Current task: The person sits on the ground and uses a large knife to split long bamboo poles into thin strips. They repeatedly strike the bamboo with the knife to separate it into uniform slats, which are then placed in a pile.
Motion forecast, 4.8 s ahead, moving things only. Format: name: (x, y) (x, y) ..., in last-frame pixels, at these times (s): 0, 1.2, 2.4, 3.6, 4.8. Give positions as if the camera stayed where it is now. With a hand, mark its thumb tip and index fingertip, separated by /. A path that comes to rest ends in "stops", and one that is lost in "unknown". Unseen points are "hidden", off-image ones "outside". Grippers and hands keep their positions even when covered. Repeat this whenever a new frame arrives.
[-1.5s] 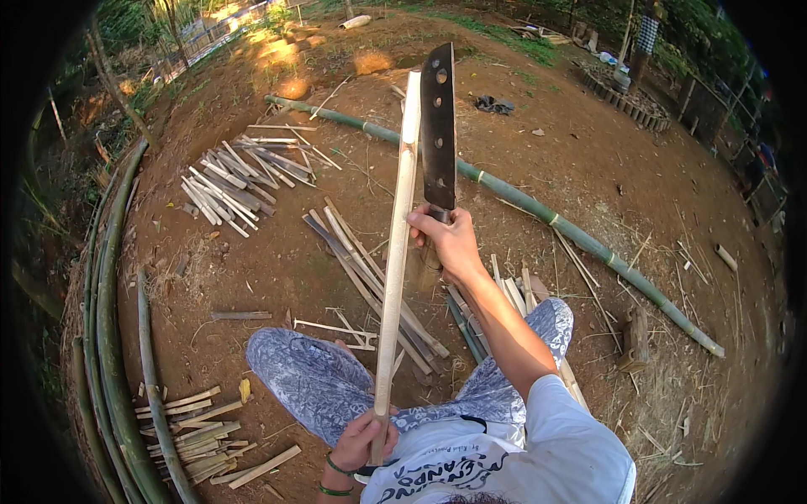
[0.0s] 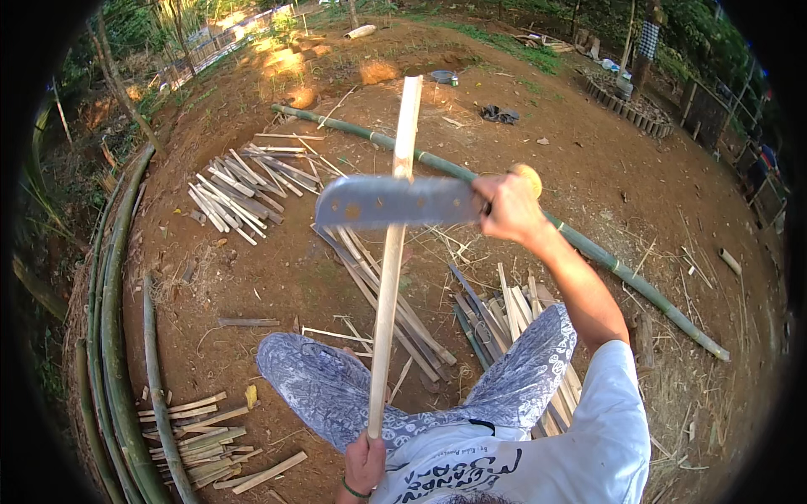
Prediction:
large knife with holes in blade: (419, 200) (491, 123) (474, 158) (515, 208) (389, 284)
long bamboo slat: (392, 258) (422, 279) (350, 244) (295, 262) (388, 329)
left hand: (378, 437)/(380, 446) (368, 455)/(375, 464) (345, 382)/(371, 413) (271, 276)/(260, 232) (393, 350)/(408, 343)
right hand: (485, 207)/(483, 199) (526, 170)/(527, 167) (484, 225)/(485, 228) (469, 279)/(484, 274) (445, 291)/(444, 281)

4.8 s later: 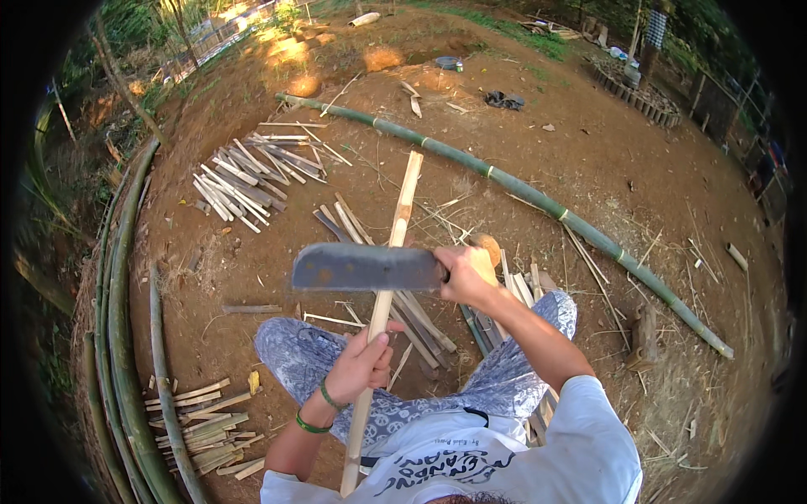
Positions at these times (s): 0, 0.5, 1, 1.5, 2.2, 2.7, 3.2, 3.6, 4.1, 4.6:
large knife with holes in blade: (385, 268) (374, 284) (433, 190) (388, 303) (434, 210) (405, 232) (385, 309) (417, 218) (417, 214) (444, 287)
long bamboo slat: (381, 312) (379, 317) (387, 331) (377, 331) (372, 333) (389, 326) (381, 325) (364, 338) (372, 361) (244, 311)
left hand: (385, 334)/(401, 328) (387, 336)/(403, 331) (388, 360)/(402, 355) (382, 348)/(389, 341) (363, 361)/(383, 365) (375, 355)/(389, 374) (370, 360)/(383, 379) (357, 353)/(367, 381) (363, 358)/(373, 388) (232, 295)/(256, 287)
right hand: (441, 276)/(440, 265) (434, 279)/(434, 268) (470, 241)/(472, 235) (445, 286)/(444, 276) (478, 253)/(478, 244) (456, 280)/(460, 272) (450, 290)/(451, 283) (460, 260)/(464, 254) (458, 249)/(460, 240) (450, 315)/(459, 312)

